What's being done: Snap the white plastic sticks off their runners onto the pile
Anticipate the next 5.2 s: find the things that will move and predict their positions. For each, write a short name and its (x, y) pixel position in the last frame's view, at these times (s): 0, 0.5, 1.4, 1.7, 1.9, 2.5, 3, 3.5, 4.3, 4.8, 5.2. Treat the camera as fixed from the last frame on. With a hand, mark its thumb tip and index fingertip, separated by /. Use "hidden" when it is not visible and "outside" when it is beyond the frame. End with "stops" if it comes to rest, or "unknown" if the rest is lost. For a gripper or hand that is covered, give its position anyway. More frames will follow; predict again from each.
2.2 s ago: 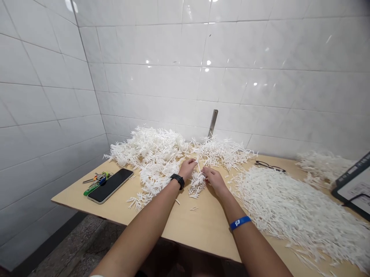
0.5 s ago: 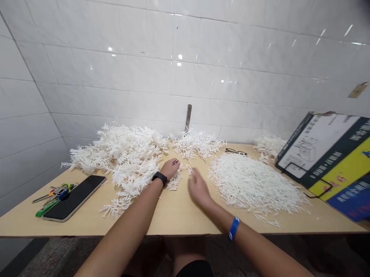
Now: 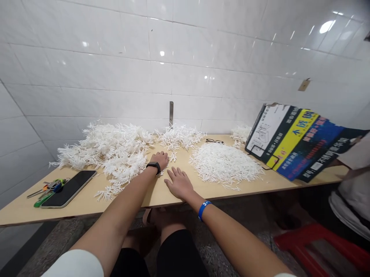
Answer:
left hand: (168, 158)/(167, 158) (178, 163)/(174, 153) (169, 166)/(164, 157) (163, 171)/(163, 160) (162, 174)/(159, 165) (162, 181)/(158, 173) (163, 188)/(158, 176) (157, 195)/(155, 179) (150, 187)/(153, 193) (159, 183)/(160, 191) (158, 180)/(158, 188)
right hand: (165, 180)/(168, 171) (168, 180)/(171, 167) (164, 177)/(172, 163) (163, 176)/(172, 164) (163, 173)/(172, 166) (165, 178)/(172, 170) (168, 187)/(171, 176) (178, 191)/(176, 183) (178, 178)/(179, 184) (179, 176)/(179, 183) (177, 174)/(177, 181)

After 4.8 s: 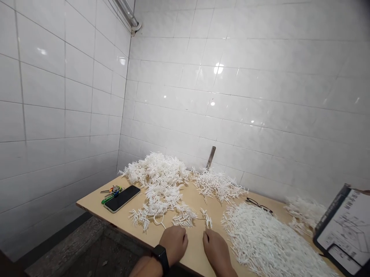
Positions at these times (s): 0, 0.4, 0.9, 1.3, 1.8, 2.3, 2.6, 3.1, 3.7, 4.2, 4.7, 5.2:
white plastic runner with few sticks: (206, 219) (206, 219) (206, 219) (208, 211) (202, 203) (200, 201) (202, 201) (202, 201) (203, 202) (202, 204) (203, 205) (203, 209)
left hand: (187, 231)/(185, 240) (188, 227)/(185, 237) (189, 229)/(186, 238) (206, 214)/(205, 210) (199, 200)/(202, 199) (191, 194)/(196, 192) (188, 203)/(192, 194) (191, 203)/(192, 198) (194, 202)/(198, 200) (199, 205)/(204, 200) (198, 196)/(203, 193) (200, 205)/(201, 202)
right hand: (208, 232)/(206, 242) (206, 228)/(204, 238) (201, 228)/(200, 237) (213, 224)/(210, 232) (208, 210)/(207, 208) (207, 208)/(208, 211) (204, 211)/(206, 220) (204, 211)/(205, 220) (205, 211)/(203, 214) (204, 211)/(202, 205) (212, 209)/(209, 212) (209, 212)/(205, 209)

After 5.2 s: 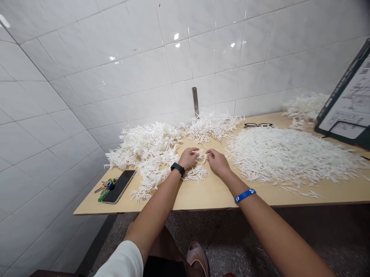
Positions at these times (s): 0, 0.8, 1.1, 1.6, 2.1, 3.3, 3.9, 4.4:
white plastic runner with few sticks: (202, 156) (202, 156) (203, 157) (208, 159) (208, 156) (205, 162) (205, 165) (206, 165)
left hand: (199, 154)/(199, 151) (204, 155)/(203, 156) (206, 155)/(200, 159) (212, 159)/(206, 164) (213, 158)/(207, 162) (211, 159)/(204, 164) (213, 165)/(206, 170) (213, 167)/(206, 171)
right hand: (209, 156)/(206, 155) (206, 152)/(206, 154) (208, 154)/(210, 158) (213, 154)/(218, 158) (216, 150)/(217, 157) (235, 148)/(225, 143) (216, 166)/(223, 172) (217, 172)/(224, 178)

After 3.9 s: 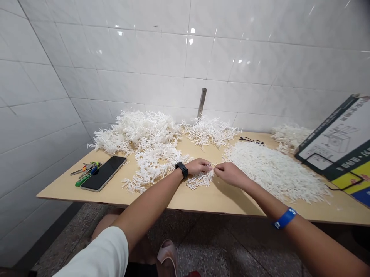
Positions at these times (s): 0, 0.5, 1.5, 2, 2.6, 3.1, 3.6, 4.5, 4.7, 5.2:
white plastic runner full of sticks: (200, 180) (200, 180) (201, 178) (203, 176) (202, 176) (200, 176) (201, 173) (201, 173) (201, 172) (200, 175)
white plastic runner with few sticks: (212, 168) (211, 167) (227, 156) stops
left hand: (215, 169)/(205, 172) (215, 171)/(205, 173) (214, 165)/(205, 170) (213, 162)/(206, 168) (211, 158)/(203, 164) (214, 163)/(205, 168) (211, 156)/(203, 164) stops
right hand: (216, 170)/(222, 177) (216, 176)/(224, 183) (215, 173)/(222, 181) (224, 162)/(225, 163) (216, 174)/(219, 183) (209, 167)/(212, 177) (222, 172)/(220, 176) (214, 176)/(211, 184) (233, 168)/(231, 164) (208, 172)/(207, 183)

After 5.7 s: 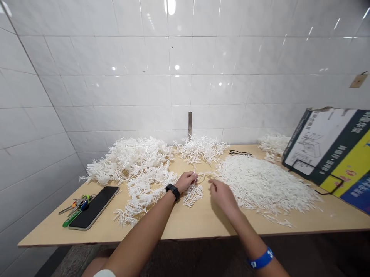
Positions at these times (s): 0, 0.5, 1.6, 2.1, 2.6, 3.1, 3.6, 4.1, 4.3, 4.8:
white plastic runner full of sticks: (193, 193) (191, 190) (197, 193) (200, 190) (197, 192) (199, 188) (199, 191) (198, 188) stops
left hand: (199, 174)/(196, 182) (190, 173)/(191, 167) (201, 184)/(204, 188) (205, 185)/(200, 183) (205, 188)/(205, 185) (205, 186)/(202, 181) (203, 188)/(203, 186) (200, 184)/(202, 188) (201, 185)/(202, 189) (202, 183)/(196, 189)
right hand: (214, 185)/(209, 180) (205, 186)/(205, 194) (207, 188)/(210, 194) (209, 184)/(212, 193) (206, 185)/(203, 177) (207, 186)/(209, 192) (207, 185)/(206, 184) (207, 186)/(203, 183) (205, 187)/(202, 187) (208, 184)/(206, 191)

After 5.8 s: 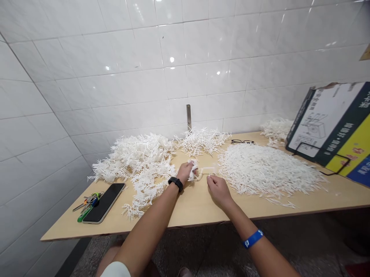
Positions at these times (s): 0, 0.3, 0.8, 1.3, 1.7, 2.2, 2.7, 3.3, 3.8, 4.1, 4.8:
white plastic runner full of sticks: (194, 171) (195, 171) (198, 180) (199, 178) (198, 172) (199, 177) (188, 170) (196, 179) (193, 178) (193, 179) (195, 174)
left hand: (196, 162)/(197, 171) (198, 163)/(198, 171) (206, 175)/(199, 181) (203, 167)/(199, 175) (198, 162)/(198, 170) (204, 171)/(202, 178) (192, 159)/(192, 168) (203, 171)/(204, 177) (200, 166)/(201, 174) (202, 168)/(200, 176) (199, 164)/(200, 172)
right hand: (207, 176)/(211, 187) (225, 174)/(224, 164) (201, 177)/(207, 185) (203, 178)/(207, 187) (227, 169)/(223, 167) (199, 173)/(205, 184) (204, 182)/(203, 188) (202, 173)/(200, 169) (200, 174)/(196, 175) (201, 179)/(194, 181) (229, 165)/(222, 154)

